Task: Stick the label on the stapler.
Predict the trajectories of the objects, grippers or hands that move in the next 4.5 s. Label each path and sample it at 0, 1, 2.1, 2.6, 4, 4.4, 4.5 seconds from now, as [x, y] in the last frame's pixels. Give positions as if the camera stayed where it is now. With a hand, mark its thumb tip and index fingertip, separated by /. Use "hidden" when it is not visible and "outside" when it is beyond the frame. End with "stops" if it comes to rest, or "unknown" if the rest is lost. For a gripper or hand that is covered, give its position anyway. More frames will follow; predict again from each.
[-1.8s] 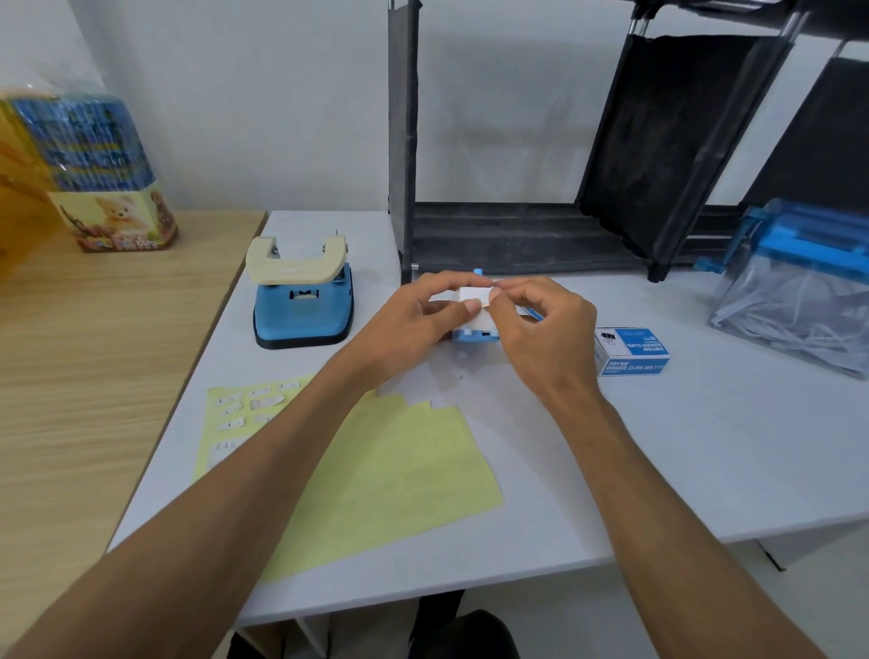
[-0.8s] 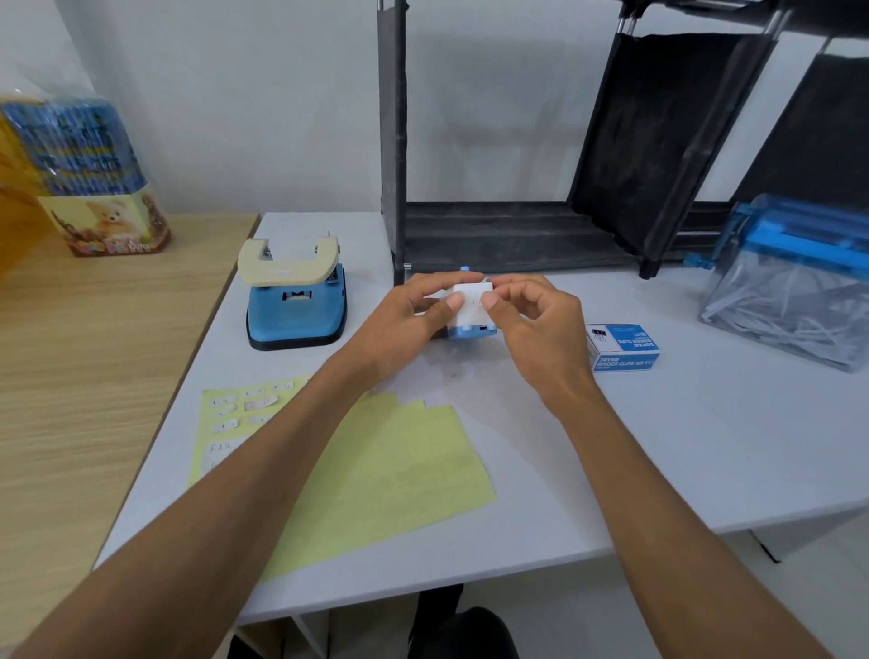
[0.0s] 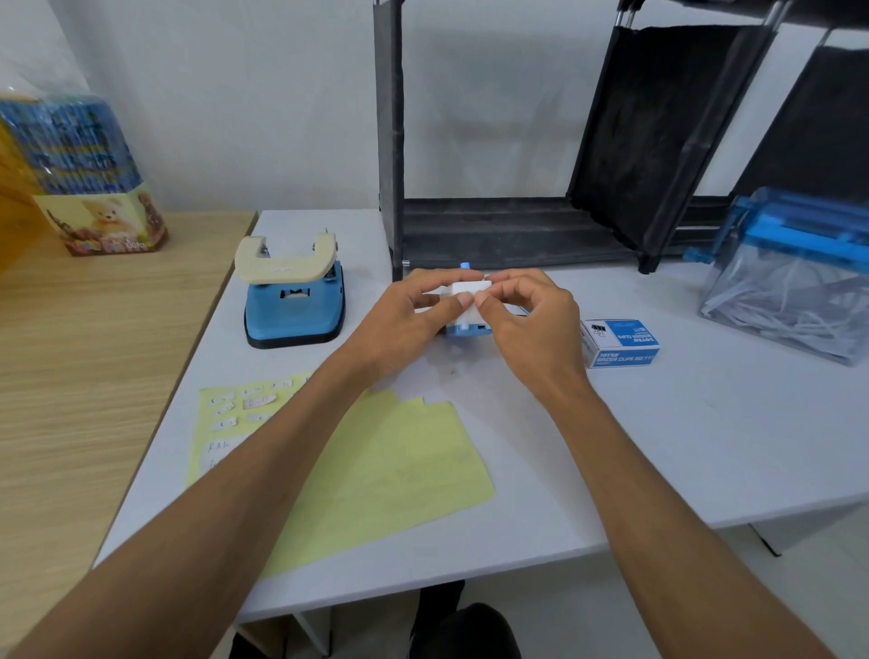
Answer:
left hand: [471, 292]/[485, 271] [470, 292]/[484, 271] [462, 292]/[483, 271] [469, 300]/[480, 270] [440, 282]/[468, 267] [430, 263]/[438, 247] [420, 249]/[425, 246]
right hand: [483, 293]/[484, 296] [487, 291]/[491, 275] [493, 288]/[496, 273] [490, 289]/[492, 274] [445, 331]/[472, 274] stops

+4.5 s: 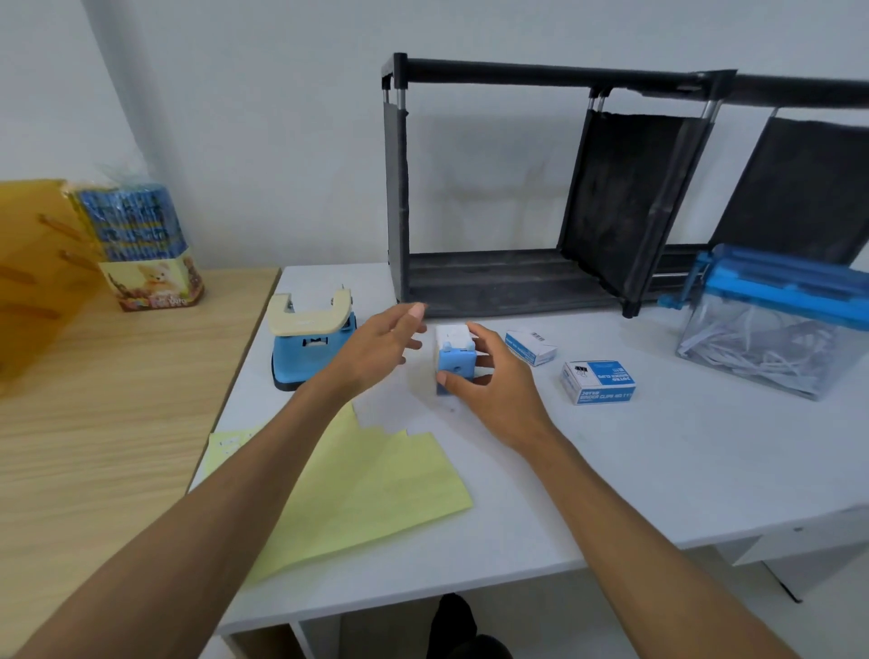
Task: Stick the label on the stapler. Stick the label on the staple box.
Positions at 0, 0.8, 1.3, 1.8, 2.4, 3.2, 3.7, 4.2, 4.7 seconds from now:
small white sticker label: hidden hidden hidden hidden hidden hidden hidden [281, 450] [326, 410]
left hand: [421, 307]/[426, 302] [403, 289]/[415, 292] [299, 440]/[285, 386] [301, 480]/[299, 412] [290, 484]/[274, 392] [300, 483]/[281, 394] [298, 477]/[279, 389] [297, 478]/[278, 389] [286, 446]/[279, 396]
right hand: [439, 373]/[467, 323] [436, 363]/[468, 318] [459, 364]/[463, 336] [309, 429]/[300, 422] [266, 455]/[250, 446] [253, 456]/[257, 451] [286, 425]/[275, 427] [272, 458]/[273, 452] [319, 396]/[324, 400]

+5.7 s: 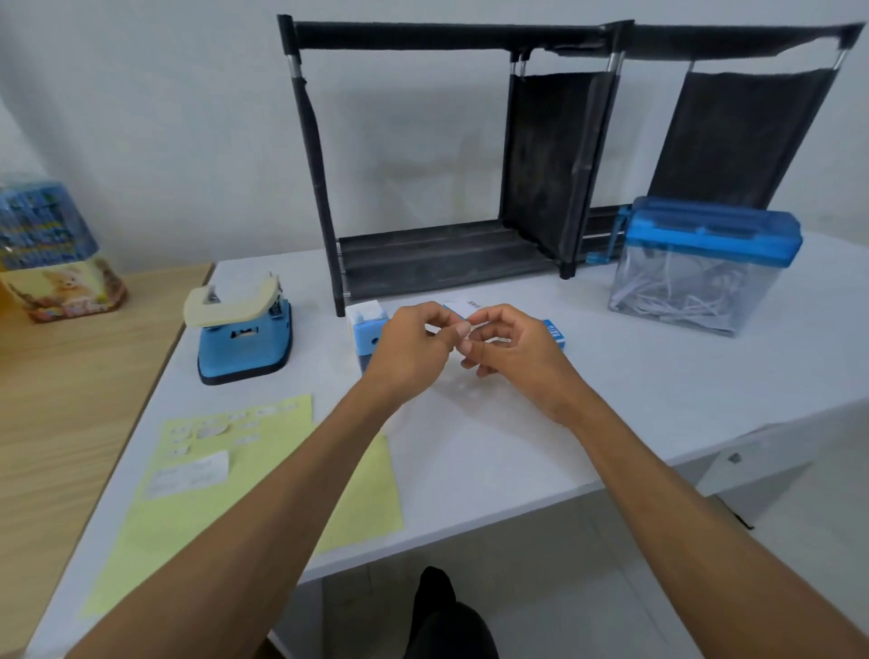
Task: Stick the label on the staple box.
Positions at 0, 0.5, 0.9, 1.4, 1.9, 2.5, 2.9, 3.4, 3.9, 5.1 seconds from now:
small blue and white staple box with barcode: [471, 307] [473, 312] [475, 319] [455, 339] [355, 372] [275, 334] [268, 343] [265, 345] [258, 335] [270, 335]
small white sticker label: [464, 332] [496, 329] [494, 335] [486, 327] [371, 338] [286, 328] [267, 351] [265, 353] [257, 352] [268, 350]
left hand: [467, 322]/[467, 333] [484, 316]/[461, 280] [489, 339]/[460, 295] [484, 368]/[448, 305] [329, 367]/[324, 335] [252, 338]/[249, 308] [253, 346]/[255, 320] [261, 359]/[254, 323] [247, 348]/[234, 314] [256, 350]/[247, 314]
right hand: [462, 343]/[465, 331] [505, 332]/[498, 341] [497, 332]/[495, 338] [463, 347]/[477, 328] [360, 370]/[364, 351] [283, 331]/[285, 342] [267, 351]/[272, 362] [262, 355]/[276, 361] [261, 346]/[275, 349] [272, 353]/[280, 353]

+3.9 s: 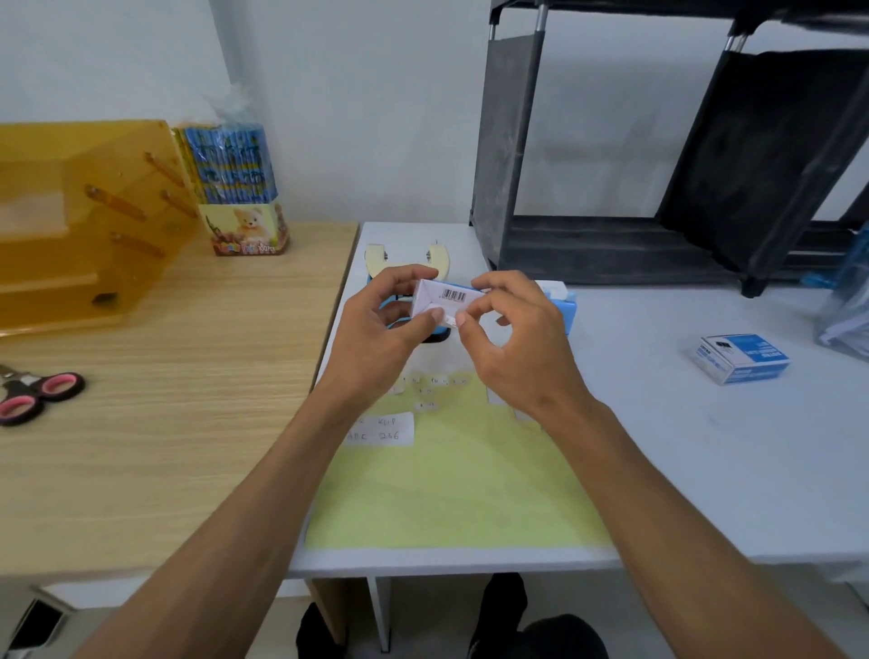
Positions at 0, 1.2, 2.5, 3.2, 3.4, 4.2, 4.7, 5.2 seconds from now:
right hand: [459, 314]/[466, 319] [463, 323]/[471, 324] [469, 321]/[473, 320] [467, 317]/[474, 320] [468, 317]/[473, 322] [459, 313]/[487, 299] [463, 314]/[471, 315] [465, 316]/[475, 319]

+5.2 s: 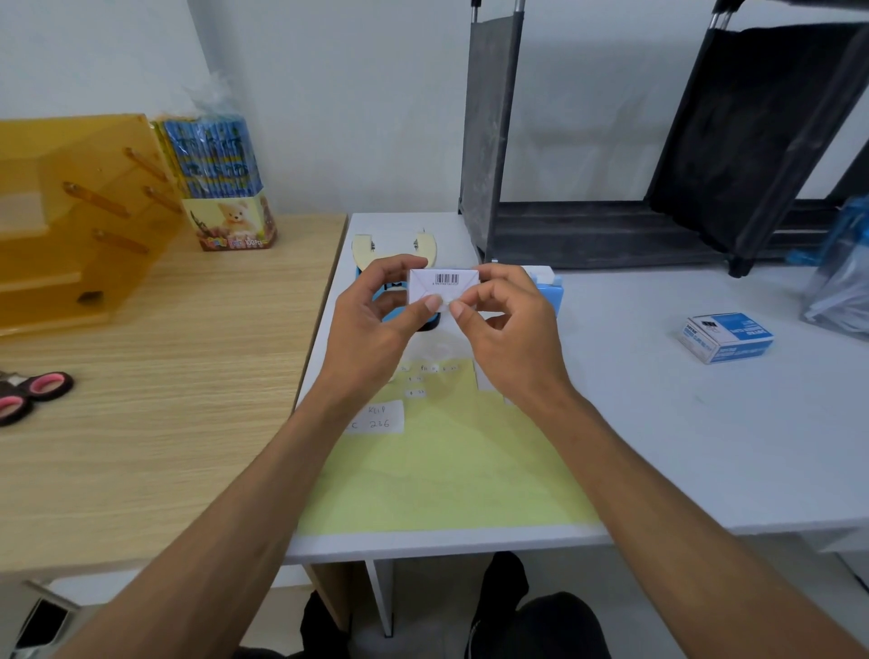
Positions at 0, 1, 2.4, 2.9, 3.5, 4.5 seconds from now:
small white sticker label: [447, 300] [449, 302] [448, 310] [447, 312] stops
right hand: [451, 303]/[461, 306] [461, 292]/[489, 272] [465, 298]/[478, 279] [458, 303]/[474, 283] [459, 306]/[468, 284] [446, 318]/[463, 289]

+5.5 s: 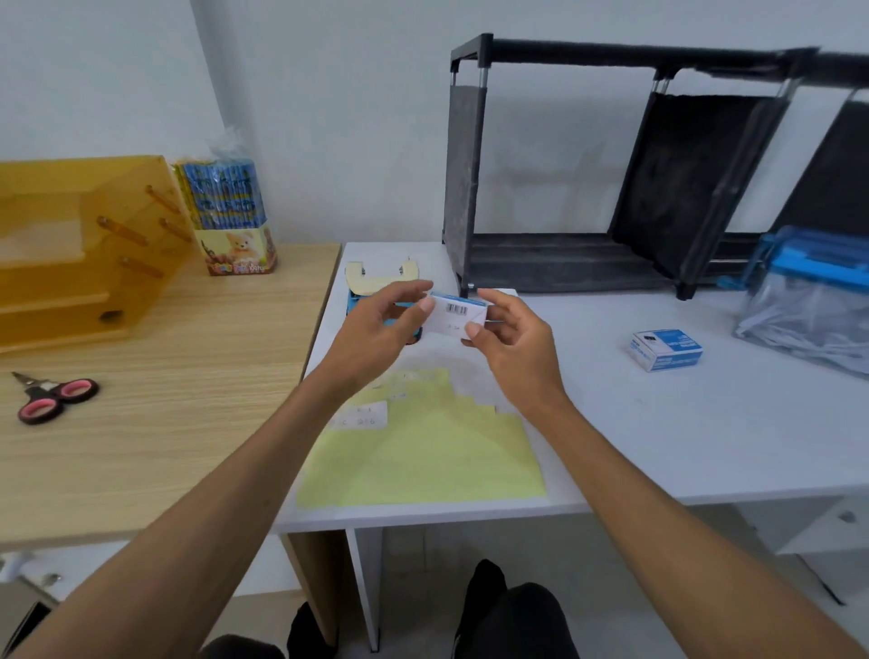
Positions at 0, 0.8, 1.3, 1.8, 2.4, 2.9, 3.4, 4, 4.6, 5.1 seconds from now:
small blue and white staple box with barcode: [456, 315] [573, 362] [573, 350] [574, 339] stops
left hand: [430, 294]/[436, 286] [569, 346]/[566, 336] [847, 495]/[779, 475] [530, 379]/[556, 362] [303, 374]/[340, 352] [319, 385]/[342, 370] stops
right hand: [473, 326]/[481, 295] [582, 378]/[575, 354] unknown

